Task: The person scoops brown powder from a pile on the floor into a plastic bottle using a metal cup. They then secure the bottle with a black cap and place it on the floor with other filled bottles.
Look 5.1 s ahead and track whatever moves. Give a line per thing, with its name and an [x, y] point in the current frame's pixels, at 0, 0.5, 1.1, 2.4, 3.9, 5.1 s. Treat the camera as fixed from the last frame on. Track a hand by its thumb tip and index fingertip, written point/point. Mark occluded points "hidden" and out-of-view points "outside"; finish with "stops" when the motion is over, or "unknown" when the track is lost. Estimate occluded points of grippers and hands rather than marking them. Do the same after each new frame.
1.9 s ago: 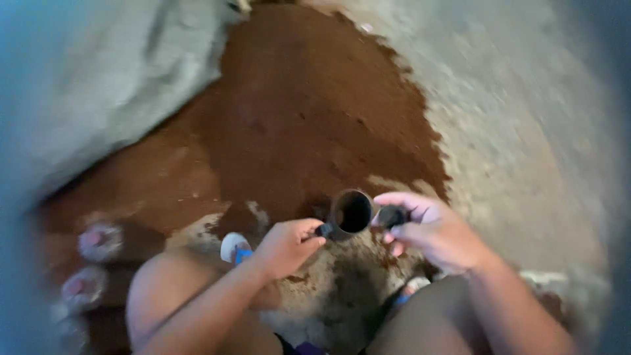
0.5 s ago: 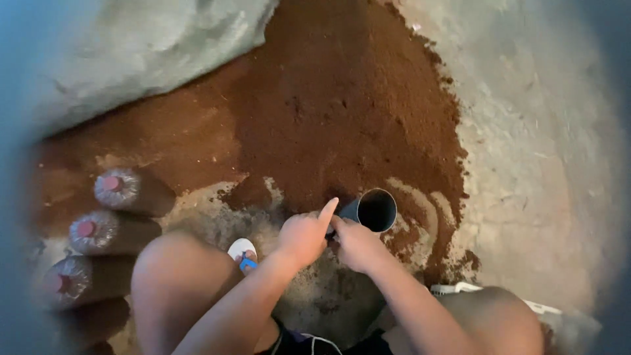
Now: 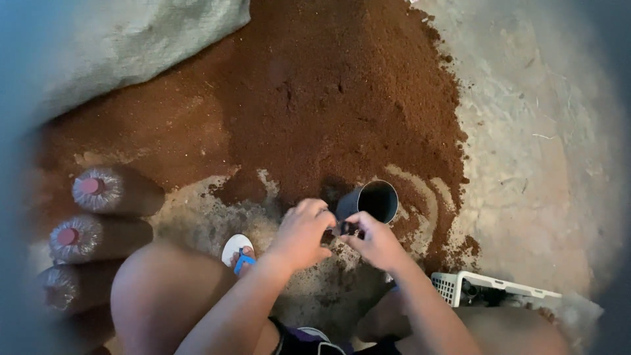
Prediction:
clear plastic bottle-shaped bag of brown powder: [325, 235] [323, 221] [321, 215] [320, 217] [326, 213] [326, 213]
left hand: [328, 257]/[330, 226] [320, 244]/[331, 220] [319, 230]/[319, 233] [329, 240]/[305, 204] [325, 247]/[312, 198] [328, 233]/[328, 204]
right hand: [343, 241]/[346, 224] [339, 237]/[340, 225] [326, 239]/[332, 219] [325, 230]/[335, 235] [326, 229]/[331, 233] [330, 231]/[332, 225]

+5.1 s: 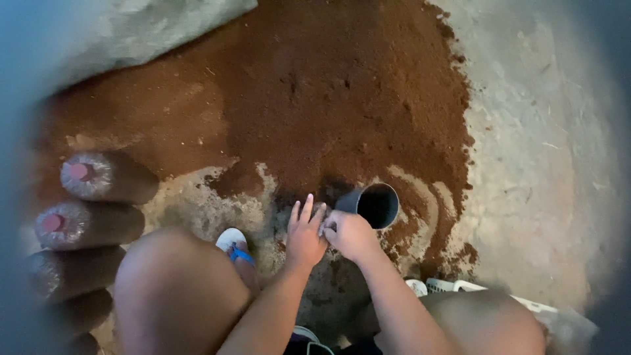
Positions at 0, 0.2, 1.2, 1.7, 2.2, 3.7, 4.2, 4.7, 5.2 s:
small black neck ring: hidden hidden [331, 225] [327, 226] [326, 224] [313, 226] [316, 226] [319, 226] [322, 226]
left hand: [323, 236]/[325, 207] [320, 240]/[321, 206] [327, 233]/[326, 203] [327, 233]/[326, 224] [323, 233]/[326, 206] [323, 235]/[319, 221] [314, 238]/[315, 217] [319, 236]/[321, 220] [332, 234]/[324, 226]
right hand: [326, 235]/[328, 229] [326, 241]/[327, 228] [326, 238]/[324, 220] [315, 229]/[323, 221] [324, 234]/[328, 217] [323, 230]/[333, 234] [328, 226]/[330, 234] [328, 233]/[336, 238] [329, 225]/[343, 229]

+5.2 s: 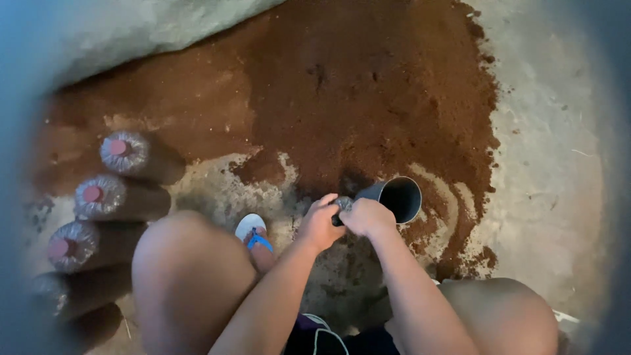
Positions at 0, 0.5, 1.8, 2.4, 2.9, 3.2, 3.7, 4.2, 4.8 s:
right hand: [344, 218]/[357, 223] [340, 222]/[349, 225] [347, 227]/[354, 238] [341, 224]/[347, 231] [347, 224]/[343, 224] [351, 220]/[346, 223] [348, 222]/[345, 221] stops

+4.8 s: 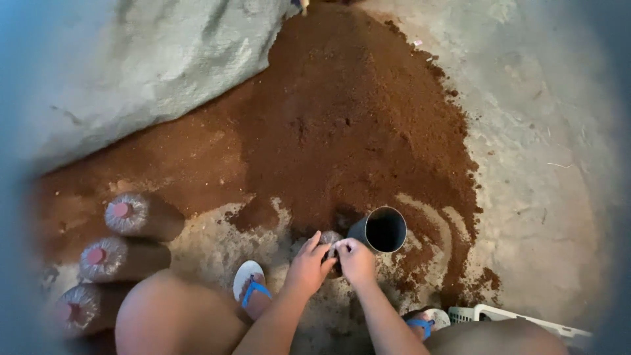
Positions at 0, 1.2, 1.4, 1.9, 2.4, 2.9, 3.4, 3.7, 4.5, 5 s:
left hand: [332, 262]/[327, 246] [334, 251]/[322, 256] [326, 249]/[322, 259] [317, 254]/[317, 265] [320, 255]/[318, 261] [327, 249]/[330, 245] [330, 255]/[324, 246] [326, 250]/[320, 253] [319, 242]/[321, 233] [339, 253]/[334, 231]
right hand: [342, 246]/[339, 248] [330, 257]/[334, 242] [328, 260]/[332, 243] [326, 260]/[329, 244] [327, 256]/[330, 241] [326, 257]/[333, 247] [327, 259]/[331, 247] [323, 258]/[328, 246] [326, 256]/[327, 240] [333, 252]/[331, 244]

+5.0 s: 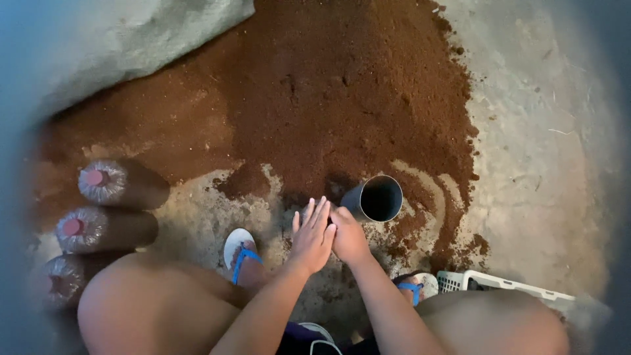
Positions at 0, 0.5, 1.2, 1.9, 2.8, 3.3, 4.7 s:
clear plastic bottle-shaped bag of brown powder: [329, 213] [325, 212] [321, 213] [323, 214] [320, 222] [322, 225] [331, 230]
black cap: [330, 226] [332, 227] [330, 221] [323, 224] [321, 224] [323, 226] [334, 192]
left hand: [333, 226]/[327, 204] [327, 224]/[326, 209] [326, 231]/[324, 212] [330, 230]/[329, 211] [327, 217]/[305, 208] [330, 222]/[308, 211] [297, 198]/[303, 205]
right hand: [327, 225]/[324, 217] [325, 235]/[325, 216] [328, 232]/[328, 213] [326, 233]/[322, 219] [330, 222]/[338, 208] [334, 220]/[341, 208] [337, 235]/[358, 201]

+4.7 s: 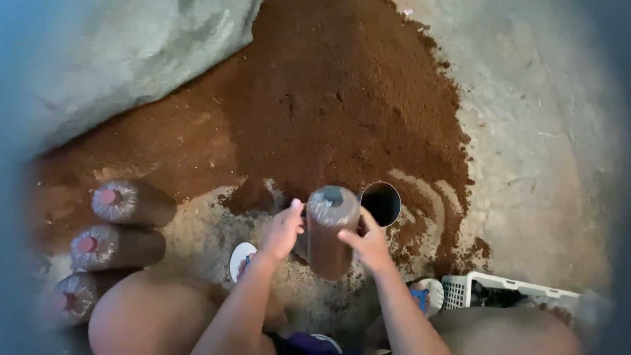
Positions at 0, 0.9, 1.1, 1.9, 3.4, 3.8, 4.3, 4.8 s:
clear plastic bottle-shaped bag of brown powder: [331, 232] [322, 243] [323, 237] [324, 228] [310, 205] [264, 205] [118, 244] [127, 238]
black cap: [332, 195] [314, 189] [318, 183] [325, 227] [317, 204] [272, 198] [117, 231] [126, 232]
left hand: [297, 202]/[303, 210] [295, 209]/[318, 226] [294, 203]/[302, 218] [331, 225]/[308, 217] [304, 205]/[288, 182] [230, 203]/[234, 197] [144, 299]/[92, 265] [154, 259]/[119, 238]
right hand: [337, 236]/[356, 204] [333, 206]/[332, 208] [342, 200]/[339, 210] [328, 218]/[338, 212] [331, 177]/[329, 170] [291, 164]/[269, 177] [110, 196]/[115, 216] [93, 203]/[120, 210]

